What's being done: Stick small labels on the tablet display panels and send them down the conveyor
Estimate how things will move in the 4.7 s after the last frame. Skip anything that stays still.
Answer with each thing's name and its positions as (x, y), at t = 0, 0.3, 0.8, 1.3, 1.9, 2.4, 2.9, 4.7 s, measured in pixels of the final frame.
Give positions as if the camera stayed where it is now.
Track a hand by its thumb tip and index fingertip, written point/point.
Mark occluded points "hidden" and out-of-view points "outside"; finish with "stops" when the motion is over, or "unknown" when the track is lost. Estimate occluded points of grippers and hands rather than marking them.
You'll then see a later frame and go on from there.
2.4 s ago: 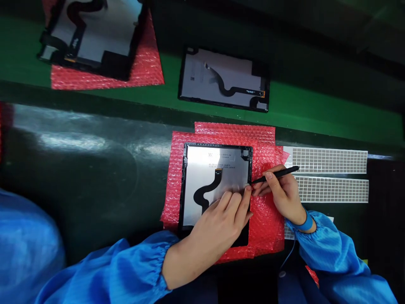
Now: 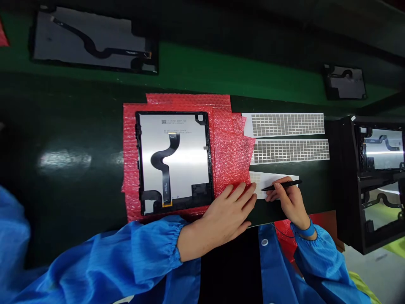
black tweezers: (282, 185) (282, 184) (223, 135) (174, 123) (176, 124) (174, 124) (198, 116) (244, 143)
small label: hidden hidden (190, 151) (147, 139) (149, 139) hidden hidden hidden
left hand: (251, 221)/(255, 196) (251, 222)/(255, 196) (187, 192)/(194, 162) (197, 184)/(201, 171) (196, 184)/(200, 174) (197, 199)/(198, 172) (134, 152)/(133, 159) outside
right hand: (275, 183)/(274, 186) (277, 180)/(276, 185) (210, 131)/(217, 140) (155, 121)/(169, 129) (155, 122)/(169, 129) (153, 122)/(166, 131) (179, 107)/(192, 122) (235, 136)/(234, 138)

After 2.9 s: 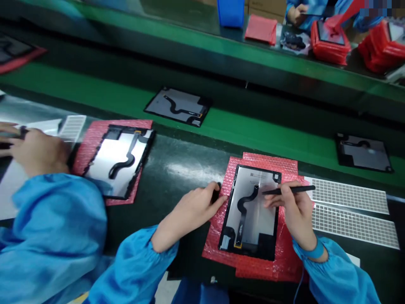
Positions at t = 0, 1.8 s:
black tweezers: (289, 190) (306, 209)
left hand: (226, 193)/(221, 197) (193, 93)/(186, 83)
right hand: (282, 184)/(278, 189) (302, 202)/(295, 200)

